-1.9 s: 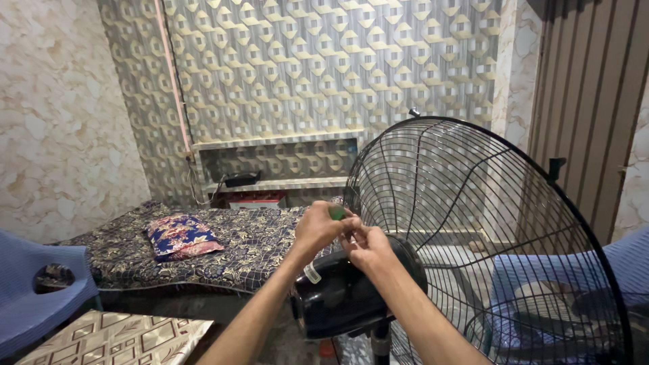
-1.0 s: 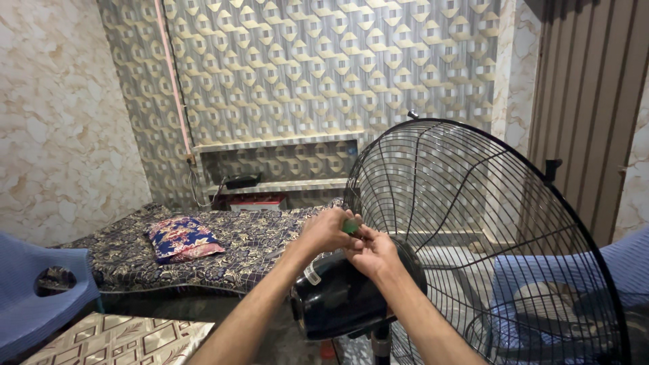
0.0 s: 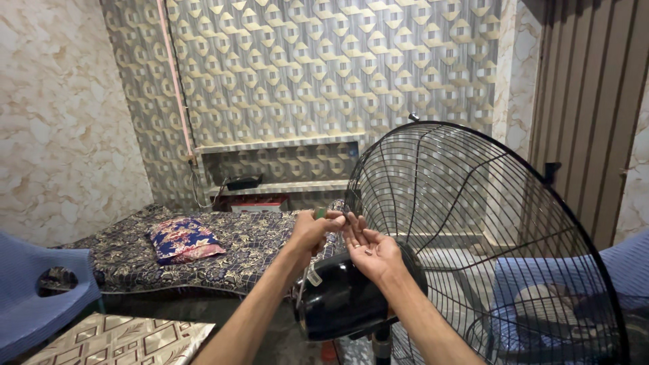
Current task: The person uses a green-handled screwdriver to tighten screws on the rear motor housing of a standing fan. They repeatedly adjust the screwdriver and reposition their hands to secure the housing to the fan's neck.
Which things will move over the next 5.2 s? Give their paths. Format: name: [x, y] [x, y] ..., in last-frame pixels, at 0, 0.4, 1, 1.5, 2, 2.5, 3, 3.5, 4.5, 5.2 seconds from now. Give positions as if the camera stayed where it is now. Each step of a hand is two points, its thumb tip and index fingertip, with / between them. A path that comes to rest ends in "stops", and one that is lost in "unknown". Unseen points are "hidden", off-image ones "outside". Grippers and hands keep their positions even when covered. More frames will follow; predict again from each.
green-handled screwdriver: [320, 214] [331, 216] [349, 221] [341, 199] [347, 180] [299, 188] [233, 208] [199, 220] [159, 242] [116, 295]
small black fan knob: [346, 217] [356, 222] [364, 228] [363, 234] [347, 237] hidden hidden hidden hidden [151, 331]
left hand: [341, 219]/[343, 217] [350, 225]/[354, 217] [367, 233]/[355, 226] [359, 189]/[350, 204] [374, 173]/[346, 190] [323, 179]/[296, 197] [245, 206]/[232, 209] [222, 210]/[202, 226] [182, 230]/[161, 249] [141, 279]/[124, 306]
right hand: [366, 231]/[361, 217] [380, 227]/[360, 215] [374, 220]/[358, 218] [374, 222]/[361, 221] [357, 226]/[347, 224] [298, 223]/[286, 220] [240, 250]/[223, 242] [211, 259]/[196, 254] [177, 279]/[161, 275] [160, 321]/[149, 318]

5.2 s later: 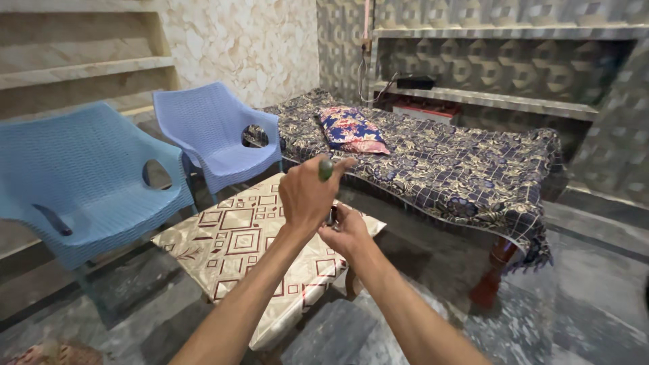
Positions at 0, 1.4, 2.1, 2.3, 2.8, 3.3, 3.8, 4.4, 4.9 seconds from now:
green-handled screwdriver: [326, 169] [281, 264] [273, 267] [272, 260] [276, 245] [398, 191] outside hidden hidden
small black fan knob: [333, 215] hidden hidden [292, 257] stops
left hand: [354, 160]/[329, 183] [294, 256]/[289, 252] [286, 259]/[281, 254] [287, 252]/[283, 248] [292, 238]/[285, 237] [431, 182]/[430, 179] outside unknown
right hand: [335, 207]/[326, 200] [305, 245]/[306, 241] [293, 262]/[298, 244] [303, 252]/[307, 238] [303, 260]/[304, 242] [441, 209]/[445, 189] outside unknown

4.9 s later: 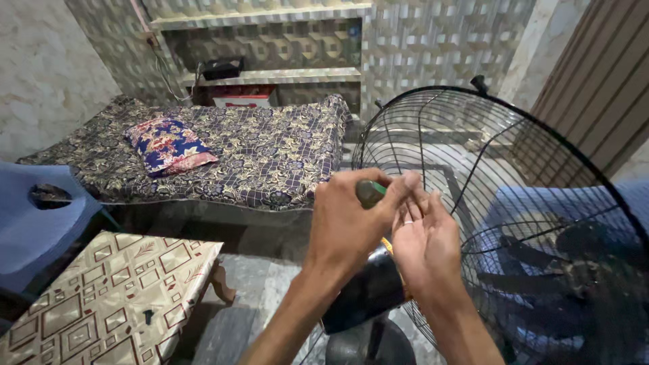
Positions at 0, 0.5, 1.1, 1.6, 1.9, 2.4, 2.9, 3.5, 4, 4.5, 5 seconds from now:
green-handled screwdriver: [371, 192] [380, 189] [368, 198] [379, 216] [385, 211] [378, 193] [371, 198] [372, 185] [374, 183] [355, 184] [353, 206]
left hand: [416, 177]/[401, 188] [419, 173]/[403, 182] [402, 191]/[391, 191] [411, 212]/[389, 209] [418, 206]/[394, 204] [414, 183]/[396, 179] [404, 191]/[390, 182] [405, 177]/[392, 170] [408, 174]/[395, 168] [381, 186]/[368, 179] [371, 213]/[361, 201]
right hand: [439, 193]/[408, 180] [436, 198]/[410, 190] [431, 205]/[410, 199] [425, 221]/[405, 215] [424, 214]/[406, 209] [426, 190]/[406, 185] [421, 192]/[408, 188] [434, 179]/[414, 175] [435, 177]/[417, 173] [406, 200]/[394, 199] [389, 253]/[397, 234]

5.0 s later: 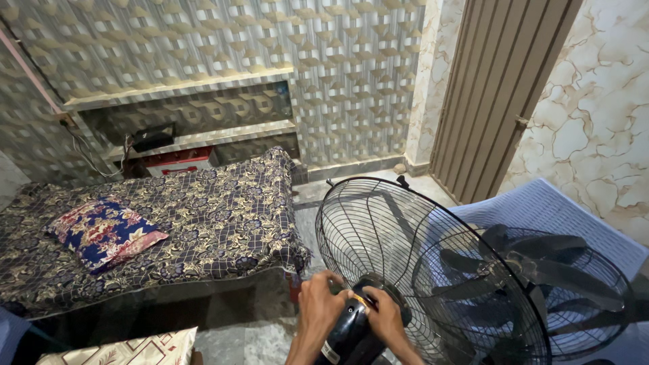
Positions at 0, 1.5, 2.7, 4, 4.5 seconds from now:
green-handled screwdriver: [336, 287] [346, 294] [400, 329] [409, 351] [400, 352]
left hand: [351, 290]/[340, 281] [358, 299]/[352, 286] [409, 339]/[400, 314] [421, 347]/[401, 331] [408, 351]/[390, 338]
right hand: [365, 307]/[367, 288] [345, 324]/[392, 297] [399, 322]/[395, 310] [399, 321]/[393, 316] [391, 333]/[384, 314]

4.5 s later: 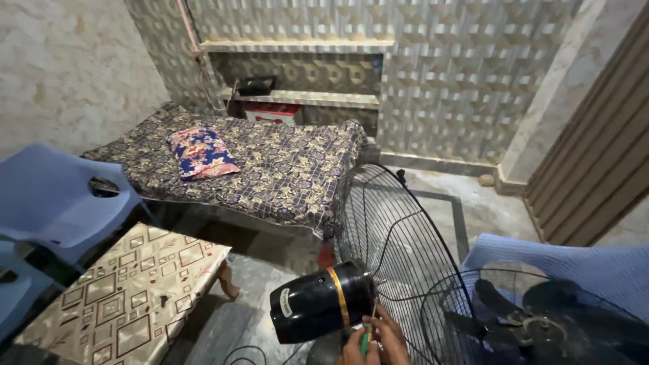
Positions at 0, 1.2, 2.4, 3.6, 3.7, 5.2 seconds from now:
left hand: [374, 341]/[363, 322] [370, 308]/[366, 302] [367, 343]/[371, 336] [367, 337]/[377, 343] [367, 337]/[377, 342] [367, 343]/[379, 341]
right hand: [366, 319]/[370, 301] [368, 284]/[373, 269] [368, 310]/[372, 295] [370, 310]/[373, 292] [369, 310]/[373, 291] [371, 314]/[377, 295]

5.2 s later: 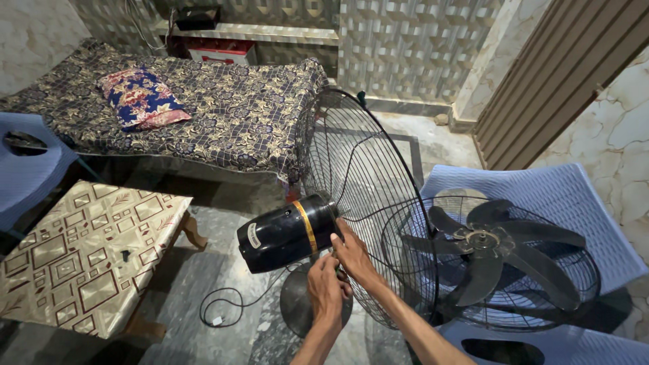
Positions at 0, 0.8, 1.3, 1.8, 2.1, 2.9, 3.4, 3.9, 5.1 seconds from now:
green-handled screwdriver: hidden [336, 268] [342, 269] [339, 267] [339, 266] [339, 255] [339, 244] hidden [338, 253]
left hand: [331, 258]/[343, 256] [329, 258]/[341, 265] [332, 260]/[346, 263] [330, 259]/[343, 265] [330, 259]/[344, 265] [334, 256]/[347, 262] [340, 247]/[346, 261] [342, 243]/[352, 248] [333, 244]/[340, 245]
right hand: [335, 236]/[340, 220] [339, 242]/[342, 229] [343, 242]/[345, 229] [339, 241]/[342, 226] [342, 242]/[342, 232] [343, 243]/[331, 241] [347, 246]/[337, 249] [347, 243]/[335, 241] [345, 242]/[332, 237]

